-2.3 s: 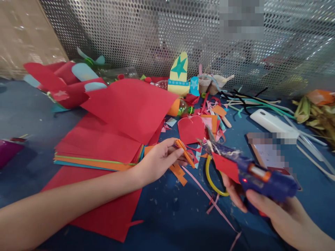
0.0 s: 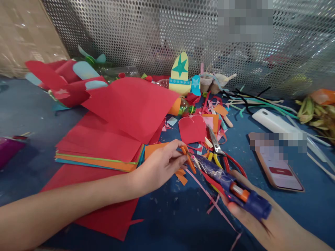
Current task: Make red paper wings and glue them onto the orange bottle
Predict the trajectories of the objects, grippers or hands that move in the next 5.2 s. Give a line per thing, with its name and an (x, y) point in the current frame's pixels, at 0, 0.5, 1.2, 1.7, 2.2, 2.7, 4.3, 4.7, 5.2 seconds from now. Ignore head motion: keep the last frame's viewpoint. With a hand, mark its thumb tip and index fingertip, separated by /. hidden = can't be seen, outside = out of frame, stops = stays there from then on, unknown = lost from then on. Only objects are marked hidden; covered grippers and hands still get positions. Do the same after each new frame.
blue hot glue gun: (228, 184) (229, 186) (229, 184) (234, 184) (235, 185) (235, 182) (253, 165) (229, 150) (232, 155)
thin rolled orange paper strip: (189, 160) (189, 158) (184, 147) (185, 148) (186, 149) (184, 144) (183, 143) (188, 155) (199, 181)
left hand: (186, 158)/(186, 156) (185, 157)/(183, 158) (183, 147)/(182, 145) (184, 147)/(183, 146) (184, 149)/(183, 147) (182, 142)/(181, 140) (183, 141)/(179, 139) (187, 154)/(184, 153) (196, 181)/(202, 178)
right hand: (229, 204)/(217, 179) (229, 206)/(216, 180) (230, 205)/(221, 176) (232, 207)/(220, 177) (232, 207)/(219, 177) (237, 203)/(221, 186) (243, 181)/(239, 165) (227, 157)/(233, 153) (209, 201)/(206, 183)

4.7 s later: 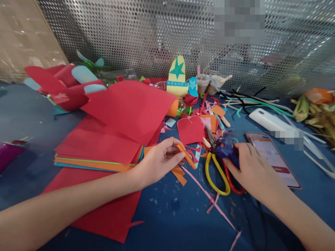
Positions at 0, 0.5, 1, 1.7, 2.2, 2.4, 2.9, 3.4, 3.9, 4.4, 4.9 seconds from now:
thin rolled orange paper strip: (186, 155) (198, 180) (202, 182) (202, 187) (202, 181) (205, 180) (204, 175) (205, 175) (204, 178) (200, 180) (201, 172)
left hand: (186, 155)/(182, 154) (195, 181)/(200, 177) (192, 186)/(198, 186) (196, 192)/(200, 191) (191, 186)/(195, 186) (191, 185)/(194, 184) (190, 176)/(194, 177) (186, 172)/(195, 172) (191, 179)/(196, 173) (190, 177)/(194, 175) (190, 170)/(189, 165)
right hand: (225, 156)/(231, 152) (208, 201)/(204, 183) (215, 184)/(213, 184) (215, 191)/(207, 189) (217, 184)/(224, 191) (217, 181)/(220, 182) (214, 176)/(214, 179) (215, 179)/(209, 171) (212, 182)/(203, 176) (209, 190)/(200, 180) (223, 160)/(232, 149)

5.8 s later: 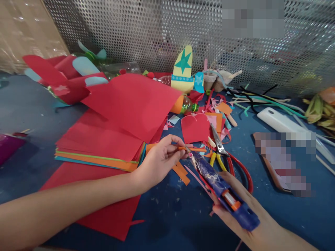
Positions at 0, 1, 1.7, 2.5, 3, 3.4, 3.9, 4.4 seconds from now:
blue hot glue gun: (219, 187) (215, 192) (214, 192) (214, 192) (211, 195) stops
right hand: (218, 204)/(210, 189) (215, 204)/(208, 191) (218, 203)/(205, 188) (218, 205)/(204, 188) (217, 206)/(203, 188) (217, 204)/(204, 190) stops

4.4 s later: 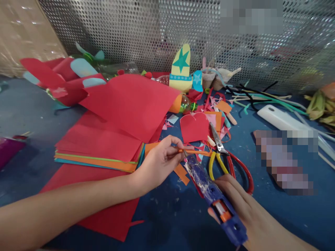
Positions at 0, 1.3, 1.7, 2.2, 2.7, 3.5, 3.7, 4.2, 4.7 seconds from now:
blue hot glue gun: (211, 195) (217, 188) (216, 190) (217, 186) (233, 149) (235, 155) stops
thin rolled orange paper strip: (194, 152) (189, 145) (190, 147) (189, 145) (189, 145) (207, 184) (207, 185) (206, 190) (214, 190)
left hand: (183, 154)/(180, 151) (180, 149)/(176, 146) (182, 151)/(177, 149) (181, 148)/(176, 146) (180, 148)/(175, 146) (199, 189)/(199, 186) (198, 190)/(203, 190) (198, 196)/(207, 198) (196, 194)/(201, 198)
right hand: (215, 204)/(205, 190) (220, 200)/(208, 186) (218, 201)/(206, 185) (222, 199)/(208, 184) (230, 158)/(239, 149) (218, 188)/(212, 186) (217, 188)/(212, 186) (218, 194)/(208, 194) (219, 189)/(224, 195)

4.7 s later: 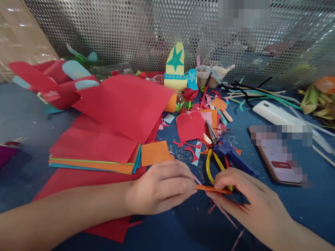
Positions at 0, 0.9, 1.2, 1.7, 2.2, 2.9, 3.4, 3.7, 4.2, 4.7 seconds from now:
thin rolled orange paper strip: (209, 188) (210, 175) (212, 164) (201, 159) stops
orange paper square: (155, 153) (155, 153) (162, 155) (169, 170) (189, 184) (198, 167) (198, 165) (196, 162) (197, 166) (191, 185)
left hand: (193, 192)/(198, 196) (179, 156)/(178, 152) (163, 158)/(172, 143) (180, 163)/(182, 157) (193, 167)/(183, 165) (196, 196)/(193, 151) (192, 179)/(191, 169) (189, 177)/(193, 177) (187, 181)/(200, 173) (196, 206)/(189, 207)
right hand: (215, 187)/(220, 193) (214, 177)/(211, 178) (216, 174)/(203, 158) (211, 188)/(205, 172) (209, 208)/(200, 198) (213, 181)/(214, 186) (214, 179)/(214, 177) (213, 178)/(206, 179) (211, 185)/(212, 193) (201, 215)/(200, 206)

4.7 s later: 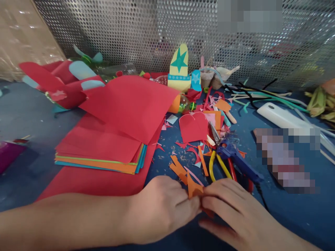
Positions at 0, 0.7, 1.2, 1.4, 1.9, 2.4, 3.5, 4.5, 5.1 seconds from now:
orange paper square: (195, 187) (200, 199) (200, 197) (199, 200) (198, 202) (199, 199) stops
left hand: (199, 208)/(191, 209) (191, 210)/(191, 217) (189, 210)/(186, 217) (189, 213)/(185, 217) (188, 214)/(186, 218) (192, 210)/(189, 216) (189, 207)/(186, 219) (190, 213)/(186, 218) (192, 210)/(189, 217)
right hand: (204, 217)/(203, 208) (212, 210)/(203, 218) (208, 209)/(201, 213) (205, 216)/(200, 213) (205, 214)/(203, 219) (208, 214)/(201, 217) (206, 209)/(202, 214) (204, 210)/(201, 217) (206, 211)/(204, 219)

